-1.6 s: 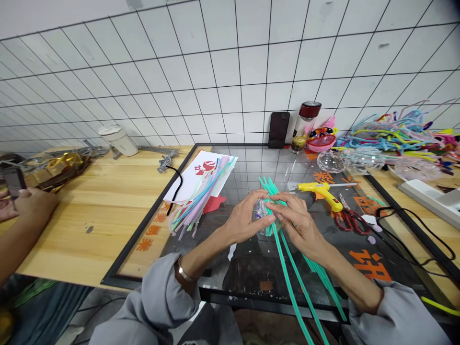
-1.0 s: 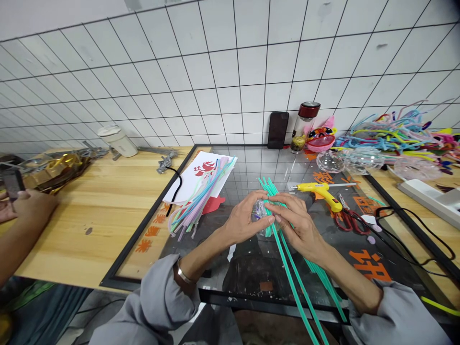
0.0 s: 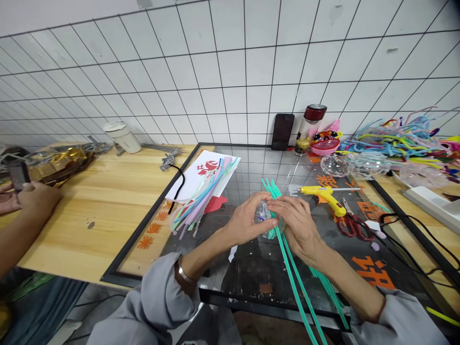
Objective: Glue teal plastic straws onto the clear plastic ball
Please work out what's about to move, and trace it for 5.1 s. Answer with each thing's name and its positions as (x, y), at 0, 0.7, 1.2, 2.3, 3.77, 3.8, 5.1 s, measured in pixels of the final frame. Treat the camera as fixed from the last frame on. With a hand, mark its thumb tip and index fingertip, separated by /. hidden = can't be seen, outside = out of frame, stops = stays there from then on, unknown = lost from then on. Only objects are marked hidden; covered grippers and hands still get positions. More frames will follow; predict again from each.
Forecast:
right hand: (288, 222)/(267, 210) (290, 223)/(269, 206) (291, 221)/(269, 204) (289, 219)/(272, 203) (286, 214)/(284, 184) (285, 215)/(283, 185) (283, 230)/(280, 193)

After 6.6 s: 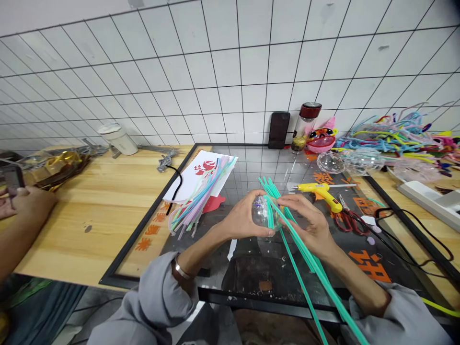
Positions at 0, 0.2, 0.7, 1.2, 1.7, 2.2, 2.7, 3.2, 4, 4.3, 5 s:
clear plastic ball: (266, 212) (265, 211) (266, 212) (267, 211) (268, 212) (270, 215) (272, 219) (272, 219) (272, 220) (270, 218) (270, 216)
teal plastic straw: (316, 268) (312, 268) (321, 272) (324, 267) (334, 269) (321, 271) (310, 268) (309, 268) (365, 218) (311, 271) (170, 180)
left hand: (273, 235)/(267, 195) (273, 234)/(266, 195) (273, 232)/(266, 196) (274, 231)/(266, 194) (272, 231)/(267, 194) (276, 241)/(268, 187) (277, 247)/(272, 187) (278, 246)/(277, 198) (278, 244)/(277, 202) (277, 240)/(273, 200) (272, 227)/(268, 199)
right hand: (282, 221)/(276, 203) (280, 221)/(274, 206) (306, 189)/(310, 184) (316, 190)/(330, 183) (316, 190)/(327, 184) (312, 192)/(323, 184) (286, 210)/(273, 201) (293, 206)/(282, 194) (286, 214)/(281, 209) (285, 216)/(279, 205) (312, 193)/(327, 194)

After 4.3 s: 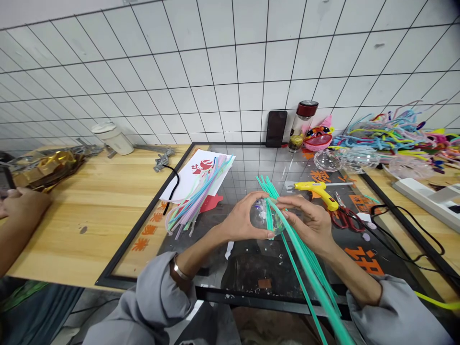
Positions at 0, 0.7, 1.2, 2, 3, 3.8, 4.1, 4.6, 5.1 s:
teal plastic straw: (308, 268) (166, 179) (257, 254) (320, 267) (331, 257) (325, 256) (329, 254) (327, 254) (331, 255)
yellow hot glue gun: (318, 190) (316, 187) (323, 174) (310, 186) (310, 185) stops
left hand: (274, 238)/(270, 198) (269, 225)/(265, 198) (270, 227)/(268, 198) (273, 232)/(267, 196) stops
right hand: (282, 214)/(276, 203) (309, 191)/(324, 192) (318, 183)/(327, 177) (306, 196)/(317, 191) (306, 196)/(317, 192) (303, 196)/(315, 191) stops

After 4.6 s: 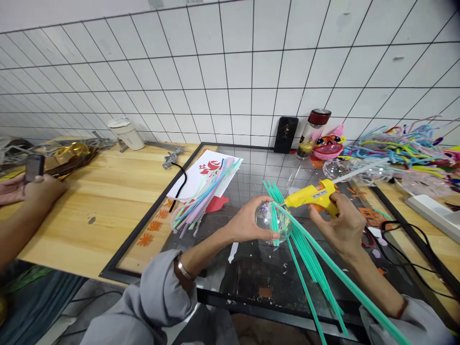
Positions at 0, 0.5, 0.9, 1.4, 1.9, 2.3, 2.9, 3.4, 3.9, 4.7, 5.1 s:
teal plastic straw: (335, 267) (339, 269) (339, 270) (336, 267) (334, 268) (336, 267) (338, 270) (343, 270) (343, 269) (350, 268) (361, 262)

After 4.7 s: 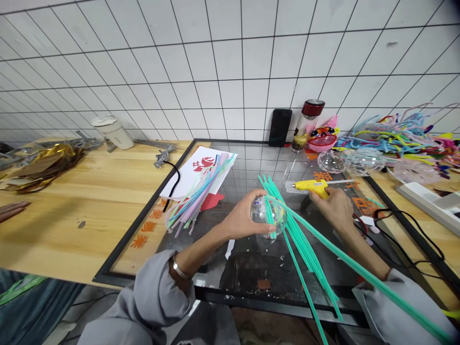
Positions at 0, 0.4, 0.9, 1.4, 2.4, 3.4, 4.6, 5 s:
teal plastic straw: (345, 258) (355, 252) (337, 263) (341, 263) (326, 267) (295, 267) (302, 265) (301, 266)
right hand: (311, 192)/(319, 198) (306, 192)/(317, 187) (288, 212)/(275, 204) (286, 219)/(275, 209) (285, 224)/(275, 221) (285, 234)/(276, 231) (286, 238)/(274, 237) (286, 237)/(274, 236)

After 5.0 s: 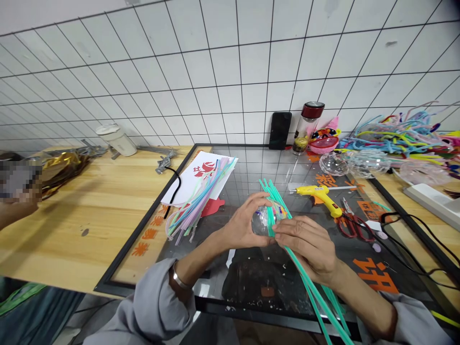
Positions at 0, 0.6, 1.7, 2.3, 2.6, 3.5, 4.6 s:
teal plastic straw: (304, 275) (305, 272) (303, 274) (301, 275) (301, 275) (286, 277) (294, 276)
right hand: (288, 245)/(275, 243) (287, 243)/(275, 242) (286, 243)/(274, 240) (284, 241)/(275, 240) (284, 241)/(274, 242) (290, 236)/(274, 237) (280, 210)/(277, 214)

